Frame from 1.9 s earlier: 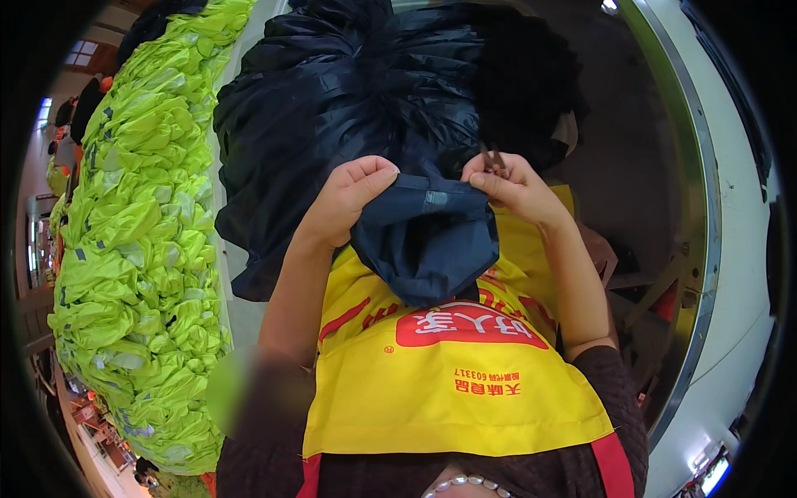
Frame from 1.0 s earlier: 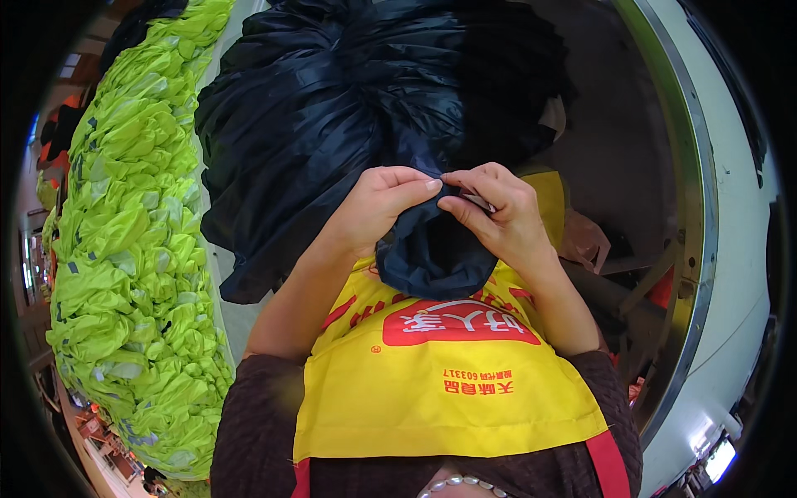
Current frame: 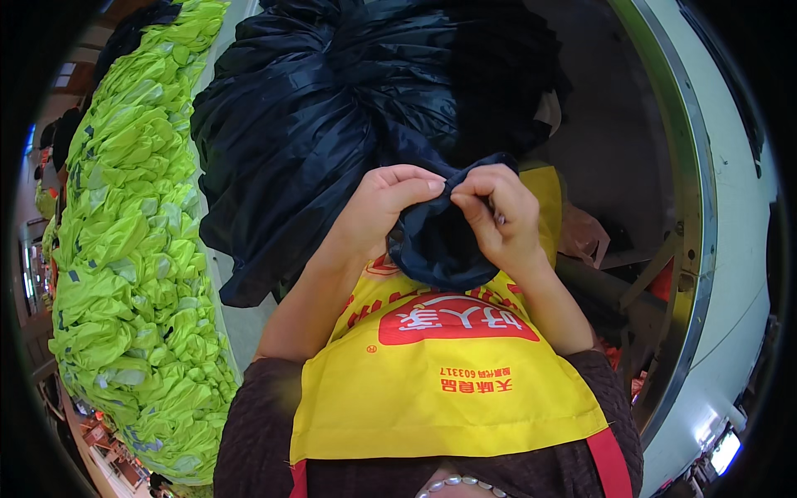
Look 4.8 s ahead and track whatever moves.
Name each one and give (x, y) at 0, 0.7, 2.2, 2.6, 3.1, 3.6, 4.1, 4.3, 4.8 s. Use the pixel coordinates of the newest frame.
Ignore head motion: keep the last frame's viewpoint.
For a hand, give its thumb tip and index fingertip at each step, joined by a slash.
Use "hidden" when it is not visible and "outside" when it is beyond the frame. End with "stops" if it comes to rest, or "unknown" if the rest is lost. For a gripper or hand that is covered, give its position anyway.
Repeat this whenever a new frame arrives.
metal thread snips: (494, 214) hidden (471, 219) (468, 209) (547, 186) (475, 144) (413, 135) (393, 132) (445, 127)
navy garment piece: (442, 232) (454, 230) (445, 237) (449, 238) (446, 222) (283, 221) (297, 209) (264, 214) (239, 207)
left hand: (438, 187)/(447, 186) (437, 189)/(444, 185) (441, 179)/(446, 184) (445, 182)/(449, 184) (409, 166)/(417, 168) (250, 222)/(264, 216) (225, 199)/(206, 169) (328, 195)/(336, 158) (285, 193)/(295, 166)
right hand: (458, 198)/(464, 191) (495, 269)/(492, 254) (467, 234)/(480, 214) (469, 224)/(480, 206) (515, 185)/(531, 166) (462, 151)/(466, 157) (390, 146)/(400, 153) (382, 143)/(386, 147) (422, 219)/(416, 217)

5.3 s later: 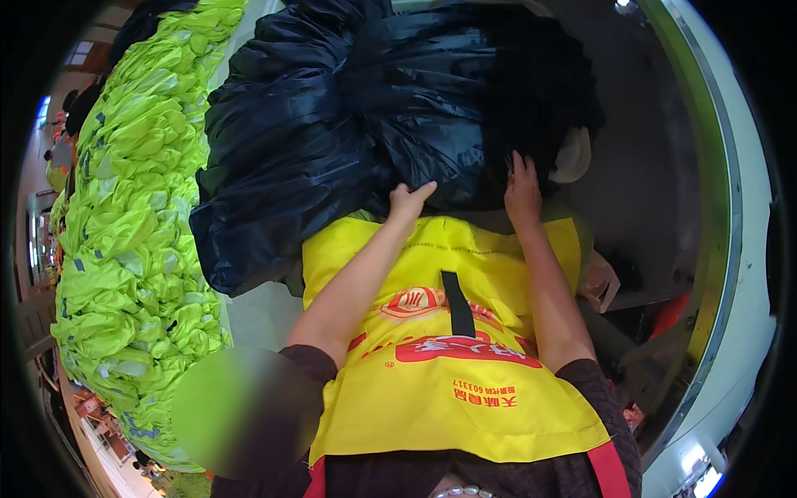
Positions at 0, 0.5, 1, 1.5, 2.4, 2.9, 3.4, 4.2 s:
metal thread snips: (511, 164) (529, 192) (614, 272) (608, 258) (542, 245) (542, 255) (512, 298) (524, 291)
navy garment piece: (455, 177) (463, 248) (509, 271) (488, 287) (457, 287) (460, 304) (457, 308) (458, 311)
left hand: (431, 186)/(421, 185) (438, 281)/(462, 249) (467, 250)/(484, 243) (457, 275)/(431, 218) (418, 230)/(412, 205) (446, 255)/(453, 261) (459, 264)/(461, 263) (468, 270)/(485, 251)
right hand: (511, 177)/(511, 158) (514, 212)/(504, 206) (605, 279)/(594, 246) (568, 259)/(569, 243) (515, 257)/(509, 260) (507, 280)/(509, 269) (499, 277)/(501, 265) (521, 306)/(533, 274)

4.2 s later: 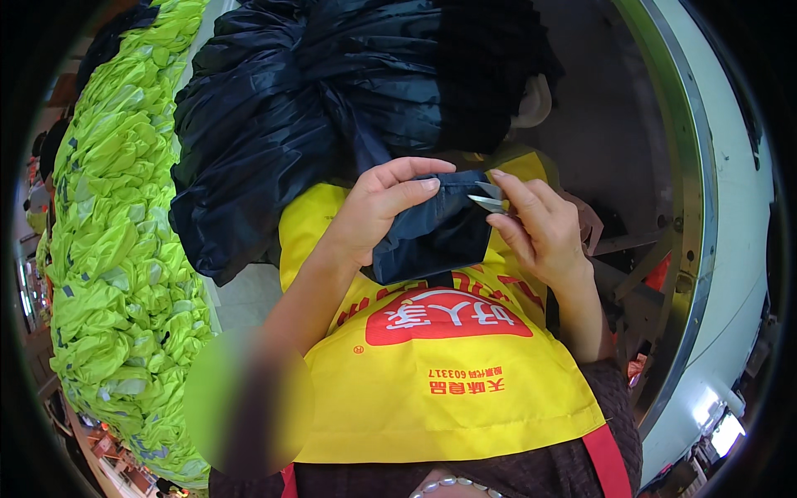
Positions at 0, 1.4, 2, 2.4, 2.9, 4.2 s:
metal thread snips: (494, 200) (477, 190) (479, 200) (548, 179) hidden hidden
navy garment piece: (430, 230) (439, 232) (436, 236) (380, 187) (263, 210) (236, 224)
left hand: (432, 184)/(447, 168) (443, 182)/(457, 166) (441, 180)/(455, 166) (311, 142)/(321, 120) (226, 231)/(229, 231) (390, 178)/(422, 178)
right hand: (495, 217)/(500, 182) (488, 202)/(486, 175) (478, 205)/(480, 183) (521, 174)/(521, 162) (500, 135)/(493, 135) (479, 132)/(465, 135)

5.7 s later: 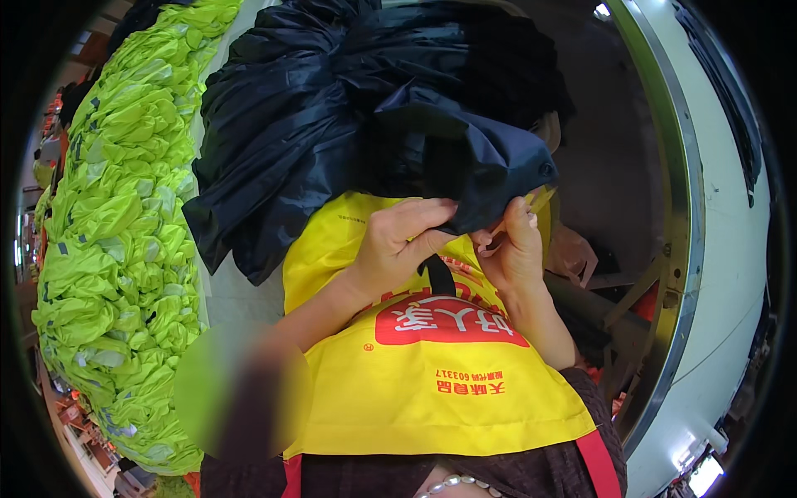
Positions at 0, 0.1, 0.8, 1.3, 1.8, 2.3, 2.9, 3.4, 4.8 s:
metal thread snips: (528, 214) (554, 205) (502, 202) (472, 233) (463, 254) (475, 259) (494, 225) (483, 226) (505, 138)
navy garment piece: (479, 162) (463, 200) (435, 245) (425, 246) (424, 243) (440, 247) (455, 247) (457, 250) (267, 200)
left hand: (445, 236)/(450, 211) (414, 201)/(417, 186) (414, 213)/(418, 234) (424, 210)/(434, 232) (431, 205)/(445, 222) (451, 204)/(461, 219) (452, 203)/(464, 216) (459, 210)/(468, 223) (198, 255)/(205, 259)
right hand: (521, 200)/(501, 190) (517, 210)/(515, 209) (478, 217)/(474, 224) (453, 233)/(456, 213) (459, 225)/(464, 218) (469, 230)/(475, 219) (493, 238)/(501, 213) (487, 240)/(494, 216) (506, 148)/(512, 140)

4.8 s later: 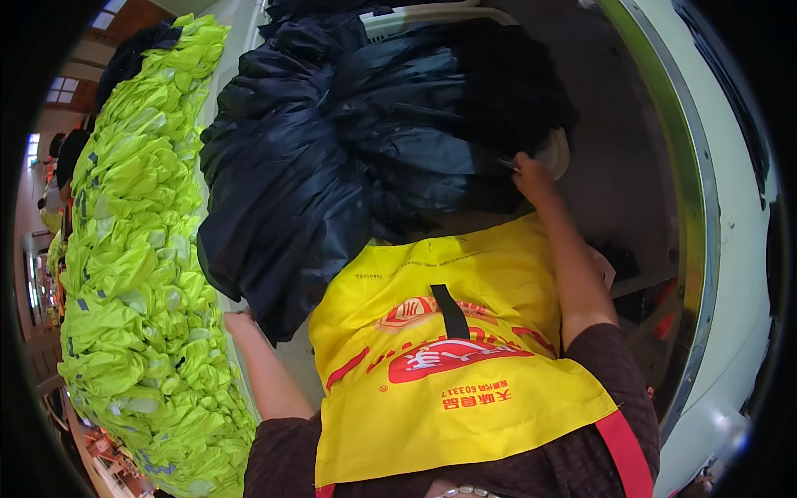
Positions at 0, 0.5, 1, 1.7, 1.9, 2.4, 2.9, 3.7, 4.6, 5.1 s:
metal thread snips: (511, 164) (468, 254) (484, 299) (476, 263) (495, 248) (555, 236) (520, 241) (503, 284) (491, 295) (482, 302)
navy garment piece: (280, 255) (280, 301) hidden hidden hidden hidden hidden hidden hidden hidden
navy garment piece: hidden (424, 228) (408, 245) (441, 269) (455, 224) (464, 229) (426, 253) (463, 225) (459, 237) (429, 266)
left hand: (221, 316)/(229, 317) (473, 326)/(461, 270) (401, 279)/(424, 262) (403, 279)/(408, 280) (424, 271)/(415, 259) (424, 228)/(449, 220) (373, 245)/(399, 237) (480, 280)/(470, 254) (455, 292)/(449, 271) (405, 300)/(408, 290)
right hand: (513, 174)/(517, 166) (460, 268)/(449, 248) (477, 296)/(469, 280) (462, 276)/(461, 268) (479, 253)/(478, 249) (531, 239)/(528, 225) (499, 241)/(501, 228) (505, 253)/(497, 275) (504, 212)/(498, 203) (471, 298)/(473, 273)

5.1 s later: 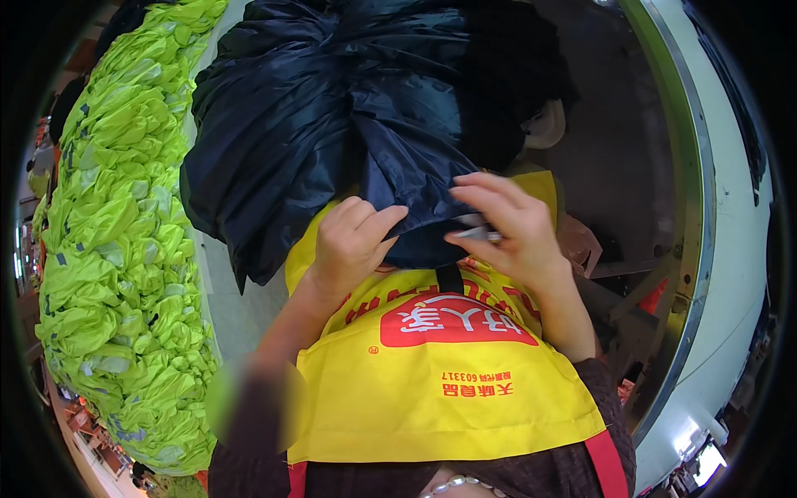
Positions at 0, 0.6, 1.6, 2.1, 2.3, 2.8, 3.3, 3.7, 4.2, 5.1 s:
metal thread snips: (478, 229) (474, 164) hidden hidden (540, 159) (488, 178) (507, 146) (490, 147) (513, 125) (510, 143)
navy garment piece: (421, 199) (418, 216) (262, 182) (243, 194) stops
navy garment piece: hidden hidden hidden (487, 139) (489, 136) (462, 133) (460, 131) (455, 141) (421, 165) (419, 177)
left hand: (394, 228)/(399, 213) (396, 180)/(404, 189) (217, 207)/(222, 207) (174, 227)/(157, 226) (333, 156)/(334, 136) (439, 159)/(445, 153) (456, 183)/(444, 190) (454, 173)/(448, 160) (332, 130)/(349, 137) (377, 137)/(390, 132)
right hand: (467, 225)/(471, 195) (452, 174)/(454, 175) (512, 141)/(515, 140) (531, 148)/(537, 152) (524, 154)/(534, 156) (451, 184)/(456, 182) (477, 141)/(480, 148) (458, 156)/(475, 162) (486, 133)/(485, 134) (489, 150)/(482, 149)

